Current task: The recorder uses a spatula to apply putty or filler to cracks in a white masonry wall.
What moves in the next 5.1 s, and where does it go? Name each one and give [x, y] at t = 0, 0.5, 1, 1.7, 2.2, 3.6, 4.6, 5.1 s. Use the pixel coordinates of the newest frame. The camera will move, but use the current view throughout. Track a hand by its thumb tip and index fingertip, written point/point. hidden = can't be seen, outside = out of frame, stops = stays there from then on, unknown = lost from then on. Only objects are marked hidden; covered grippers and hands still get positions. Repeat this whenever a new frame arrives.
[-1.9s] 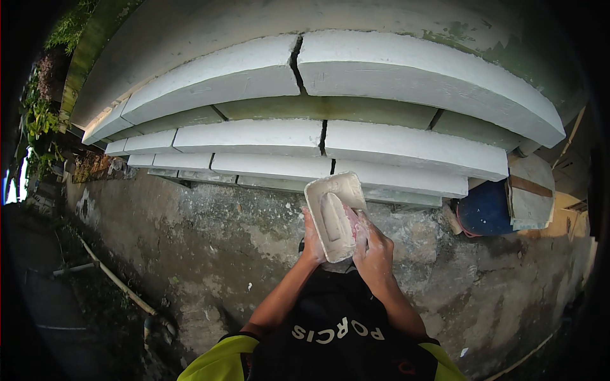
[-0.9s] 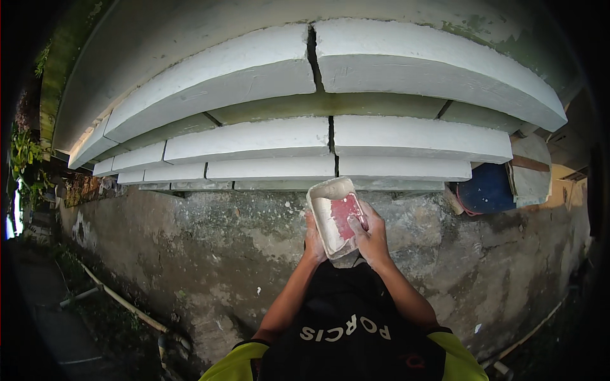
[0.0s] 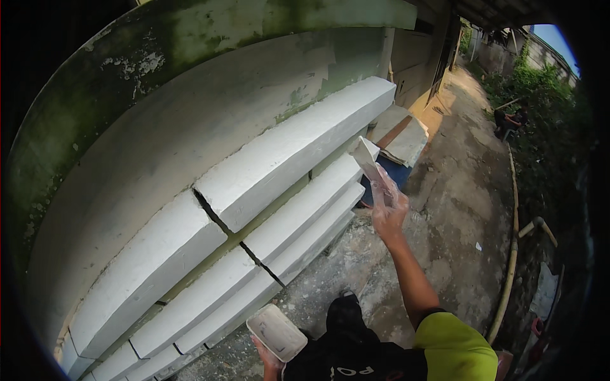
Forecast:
white rectangular putty tub: [276, 332] [297, 309] [298, 310] [298, 311] [292, 320] [308, 303] [294, 310] [300, 285]
red plastic putty spatula: [372, 166] [311, 59] [312, 57] [306, 62] [350, 57] [270, 88] [360, 57] [344, 195]
left hand: [250, 337]/[265, 323] [270, 319]/[283, 302] unknown
right hand: [372, 186]/[371, 170] [331, 75]/[313, 58] [328, 72]/[318, 55] [304, 96]/[299, 79] [331, 79]/[334, 72] [305, 105]/[298, 80] [356, 74]/[358, 65] [364, 200]/[361, 182]

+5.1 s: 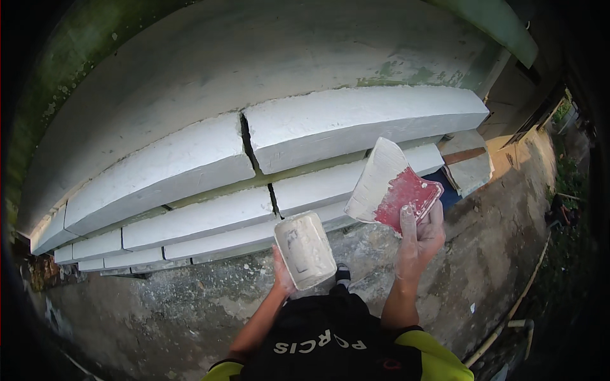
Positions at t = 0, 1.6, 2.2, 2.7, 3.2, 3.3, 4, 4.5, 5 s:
red plastic putty spatula: [393, 190] [361, 224] [460, 83] [405, 78] [443, 63] [455, 64] [425, 57] [390, 61] [411, 58]
left hand: [271, 246]/[300, 234] [279, 242]/[306, 230] [279, 245]/[303, 236] [264, 246]/[289, 235] stops
right hand: [409, 207]/[416, 188] [377, 229]/[375, 202] [468, 100]/[473, 72] [420, 86]/[423, 77] [450, 66]/[460, 64] [458, 67]/[467, 67] [433, 59]/[445, 52] [400, 64]/[415, 55] [417, 58]/[427, 62]

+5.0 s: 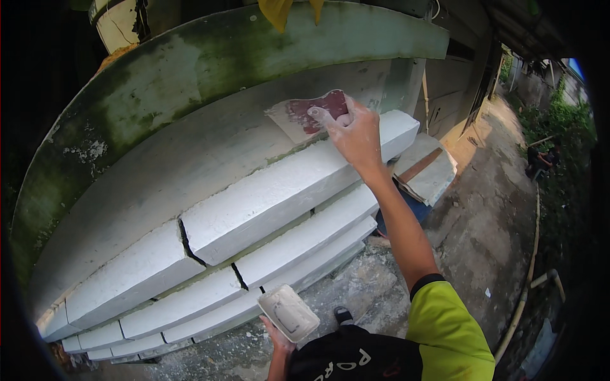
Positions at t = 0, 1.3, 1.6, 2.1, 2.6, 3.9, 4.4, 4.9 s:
red plastic putty spatula: [310, 114] [355, 99] [323, 132] [334, 121] [326, 116] [291, 132] [267, 152] [367, 82]
right hand: [314, 114]/[329, 110] [364, 103]/[370, 100] [339, 129]/[338, 111] [347, 115]/[347, 98] [338, 116]/[340, 97] [304, 135]/[305, 112] [280, 150]/[281, 130] [370, 83]/[383, 82]

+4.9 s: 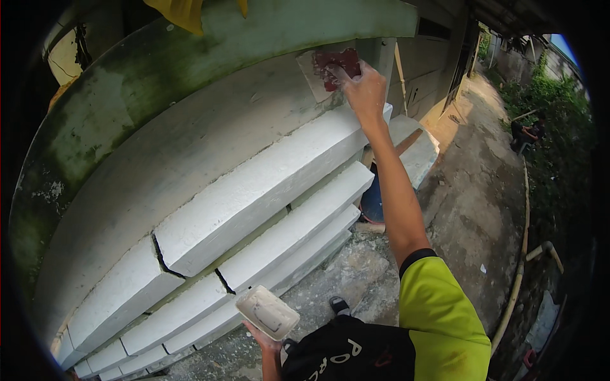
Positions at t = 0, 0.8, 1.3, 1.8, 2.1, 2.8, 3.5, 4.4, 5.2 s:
white rectangular putty tub: [268, 312] [280, 305] [287, 300] [288, 299] [282, 305] [283, 303] [283, 300] [292, 297] [281, 310]
red plastic putty spatula: [330, 70] [387, 61] [381, 60] [282, 122] [294, 123] [335, 78] [312, 88] [350, 262] [289, 308]
right hand: [332, 71]/[347, 68] [390, 54]/[389, 65] [384, 56]/[391, 66] [294, 122]/[295, 101] [309, 116]/[310, 97] [341, 74]/[352, 63] [314, 83]/[326, 83] [348, 268]/[348, 252] [302, 311]/[294, 287]

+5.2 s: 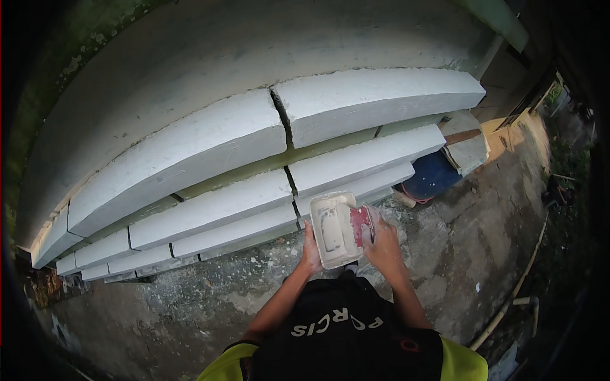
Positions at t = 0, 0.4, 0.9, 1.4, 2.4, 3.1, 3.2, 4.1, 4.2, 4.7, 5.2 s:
white rectangular putty tub: [335, 230] [326, 230] [329, 231] [334, 231] [328, 238] [318, 243] [316, 244] [333, 243] [333, 243] [332, 242] [320, 244]
red plastic putty spatula: [357, 225] [347, 233] [335, 233] [339, 232] [393, 205] [481, 46] [475, 44] [480, 46] [474, 40] [473, 44] [476, 47]
left hand: [303, 220]/[333, 215] [294, 225]/[320, 217] [300, 224]/[325, 219] [311, 220]/[330, 220] [306, 224]/[326, 225] [294, 231]/[314, 227] [293, 233]/[313, 228] [311, 237]/[325, 232] unknown
right hand: [369, 231]/[370, 204] [351, 251]/[347, 223] [347, 237]/[342, 220] [347, 229]/[346, 215] [398, 218]/[395, 206] [476, 65]/[481, 47] [470, 64]/[474, 47] [484, 69]/[485, 50] [481, 66]/[480, 45] [482, 71]/[477, 49] [461, 56]/[463, 56]

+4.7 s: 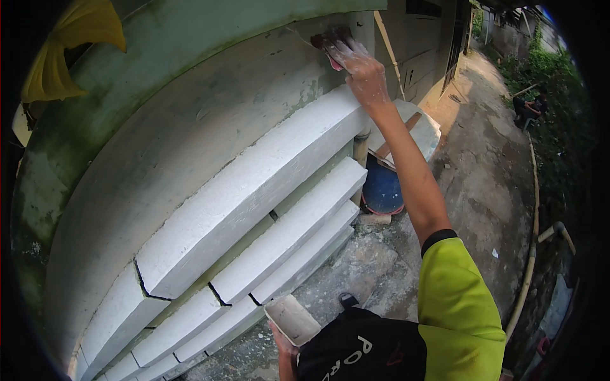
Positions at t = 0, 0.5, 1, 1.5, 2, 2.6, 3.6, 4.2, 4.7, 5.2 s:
white rectangular putty tub: [293, 320] [282, 326] [271, 332] [278, 329] [286, 328] [292, 330] [291, 329] [289, 323] stops
red plastic putty spatula: [324, 46] [326, 48] [324, 54] [316, 64] [281, 63] [293, 54] [195, 100] [293, 53] [330, 41] [258, 61]
right hand: [357, 70]/[330, 48] [313, 75]/[317, 72] [317, 78]/[321, 79] [319, 89]/[318, 70] [299, 104]/[287, 77] [324, 73]/[298, 56] [225, 128]/[201, 122] [323, 69]/[307, 61] [346, 67]/[332, 48] [251, 98]/[251, 92]

